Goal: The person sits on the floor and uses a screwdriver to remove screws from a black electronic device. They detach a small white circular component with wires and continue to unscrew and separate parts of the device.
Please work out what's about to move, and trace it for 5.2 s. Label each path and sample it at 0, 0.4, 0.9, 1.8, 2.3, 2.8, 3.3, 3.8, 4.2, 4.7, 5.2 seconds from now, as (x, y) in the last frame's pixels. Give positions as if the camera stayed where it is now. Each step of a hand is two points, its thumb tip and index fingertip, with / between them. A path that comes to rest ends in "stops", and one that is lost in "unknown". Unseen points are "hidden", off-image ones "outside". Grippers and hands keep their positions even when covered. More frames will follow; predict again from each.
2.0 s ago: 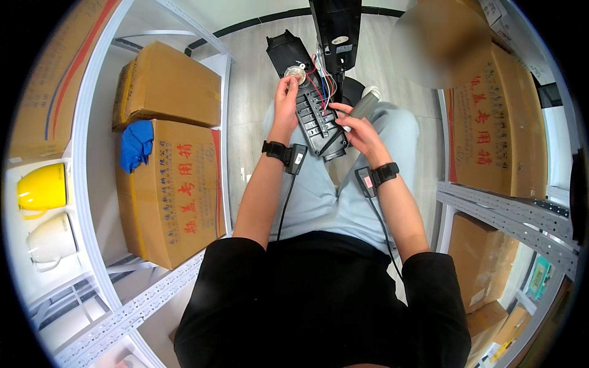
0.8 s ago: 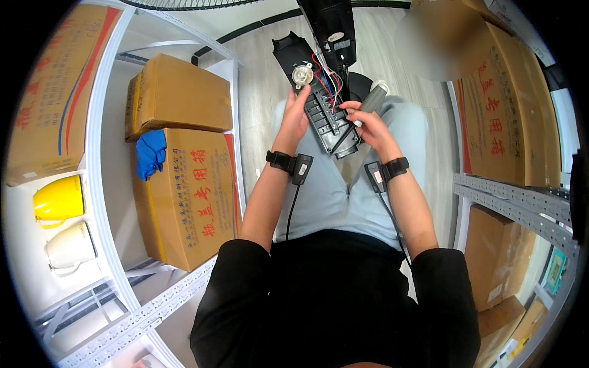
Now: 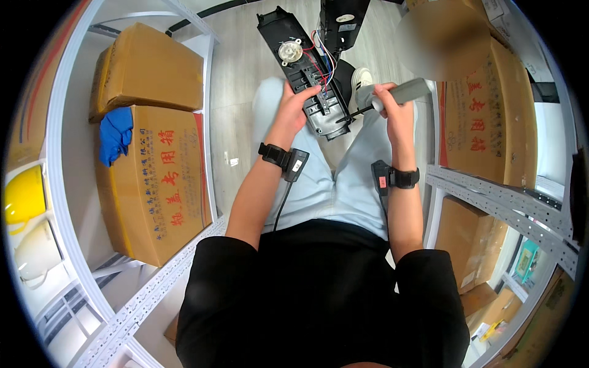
gray-handled screwdriver: (387, 98) (382, 106) (377, 103) (357, 99) (351, 99) (343, 98) (342, 97) (346, 94) (334, 98) (341, 96) (349, 96)
right hand: (373, 87)/(372, 93) (362, 93)/(368, 98) (359, 92)/(365, 96) (340, 95)/(360, 78) (346, 85)/(377, 86) (343, 93)/(370, 84) (352, 93)/(359, 77) (355, 86)/(359, 67) (339, 97)/(340, 76) (352, 99)/(349, 78) (350, 89)/(356, 74)

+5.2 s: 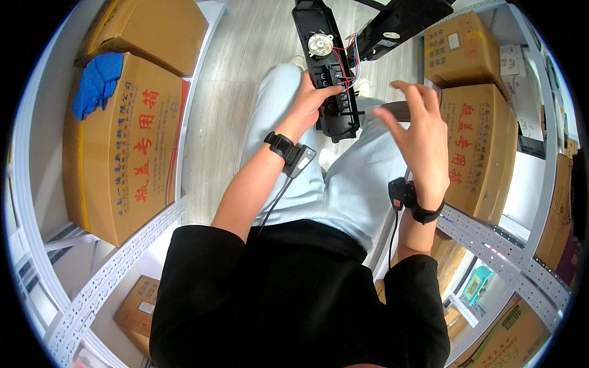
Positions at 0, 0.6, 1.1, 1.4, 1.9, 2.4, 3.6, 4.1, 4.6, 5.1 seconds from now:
gray-handled screwdriver: (384, 111) (385, 113) (381, 108) (382, 111) (383, 107) (387, 113) (413, 104) (410, 106) (436, 116) (356, 90)
left hand: (342, 88)/(329, 70) (342, 87)/(329, 71) (341, 88)/(329, 70) (342, 87)/(329, 70) (342, 88)/(329, 70) (340, 87)/(329, 70) (344, 92)/(325, 51) (338, 81)/(340, 72) (332, 78)/(335, 77) (335, 80)/(337, 80)
right hand: (388, 106)/(398, 94) (390, 116)/(400, 97) (386, 113)/(396, 93) (382, 115)/(395, 91) (386, 114)/(398, 94) (389, 115)/(403, 99) (432, 111)/(444, 109) (429, 113)/(440, 110) (458, 115)/(470, 116) (350, 93)/(350, 79)

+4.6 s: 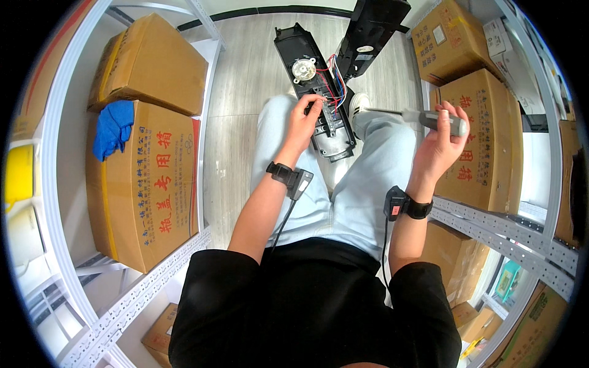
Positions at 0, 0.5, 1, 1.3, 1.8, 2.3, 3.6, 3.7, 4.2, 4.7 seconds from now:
gray-handled screwdriver: (420, 118) (342, 110) (335, 105) (333, 99) (320, 46) (386, 89) (336, 124) (337, 124) (361, 117) (359, 131)
push-button switch assembly with gray keys: (324, 111) (324, 108) (323, 110) (324, 112) (327, 113) (325, 110) (319, 106) (320, 106) (341, 101) (350, 99)
left hand: (321, 102)/(324, 100) (323, 103)/(326, 102) (322, 101)/(326, 101) (320, 101)/(326, 101) (330, 108)/(331, 104) (328, 106)/(308, 78) (310, 97)/(298, 84) stops
right hand: (441, 110)/(455, 108) (337, 113)/(334, 101) (331, 109)/(329, 98) (328, 102)/(328, 90) (316, 50)/(319, 41) (371, 68)/(375, 68) (322, 123)/(331, 108) (323, 122)/(332, 108) (348, 109)/(347, 99) (364, 107)/(356, 97)

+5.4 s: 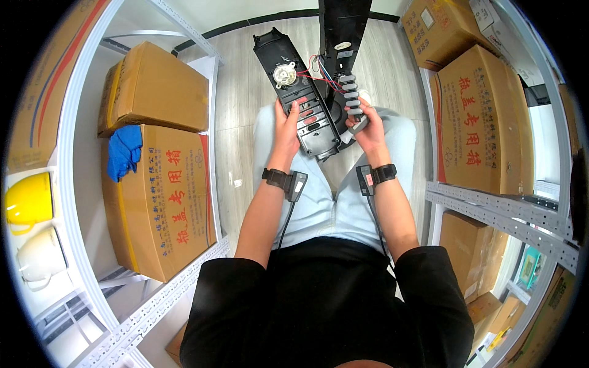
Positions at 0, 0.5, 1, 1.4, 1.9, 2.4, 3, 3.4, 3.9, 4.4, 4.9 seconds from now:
push-button switch assembly with gray keys: (351, 97) (351, 97) (339, 100) (345, 100) stops
right hand: (362, 105)/(353, 94) (362, 110)/(354, 101) (349, 106)/(337, 95) (346, 108)/(338, 97) (345, 111)/(341, 97) (345, 112)/(342, 96) (349, 105)/(340, 101) (350, 104)/(341, 101) (350, 104)/(341, 101) (346, 111)/(340, 100) (339, 118)/(338, 100)

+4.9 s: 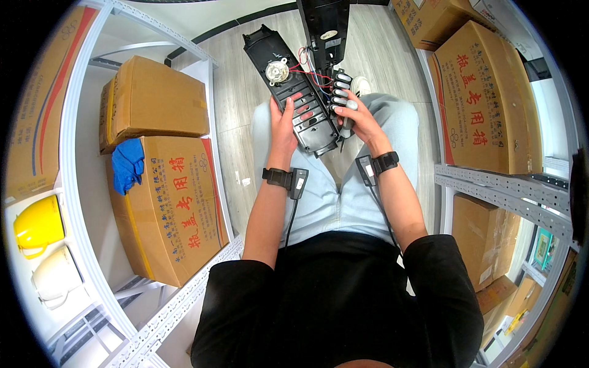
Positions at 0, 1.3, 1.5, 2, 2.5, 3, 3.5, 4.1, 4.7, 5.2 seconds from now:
push-button switch assembly with gray keys: (340, 93) (346, 90) (353, 87) (351, 89) (351, 88) (347, 93) (349, 93) (348, 91) (348, 90) (347, 95)
right hand: (335, 109)/(333, 91) (341, 107)/(338, 88) (348, 103)/(345, 84) (353, 101)/(345, 87) (349, 99)/(344, 85) (353, 92)/(344, 89) (355, 91)/(343, 88) (345, 104)/(343, 89) (347, 100)/(341, 90) (357, 89)/(342, 89)

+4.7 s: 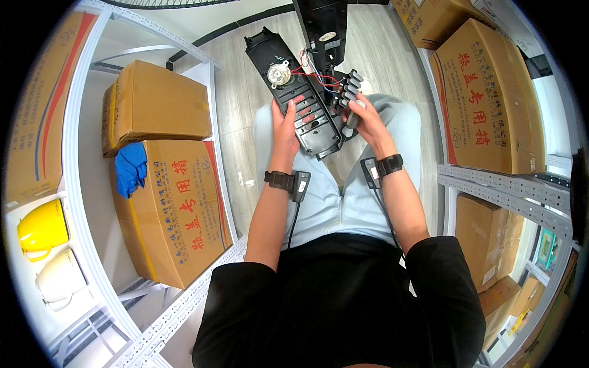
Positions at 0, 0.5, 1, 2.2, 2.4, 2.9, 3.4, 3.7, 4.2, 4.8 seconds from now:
push-button switch assembly with gray keys: (349, 92) (349, 97) (349, 97) (348, 94) (350, 93) (351, 94) (353, 94) (354, 97) (355, 101) (357, 102)
right hand: (348, 102)/(342, 92) (358, 90)/(344, 91) (360, 91)/(347, 90) (349, 100)/(344, 92) (350, 100)/(346, 92) (354, 94)/(345, 89) (355, 93)/(346, 89) (366, 86)/(351, 87) (367, 86)/(353, 90) (369, 86)/(357, 90)

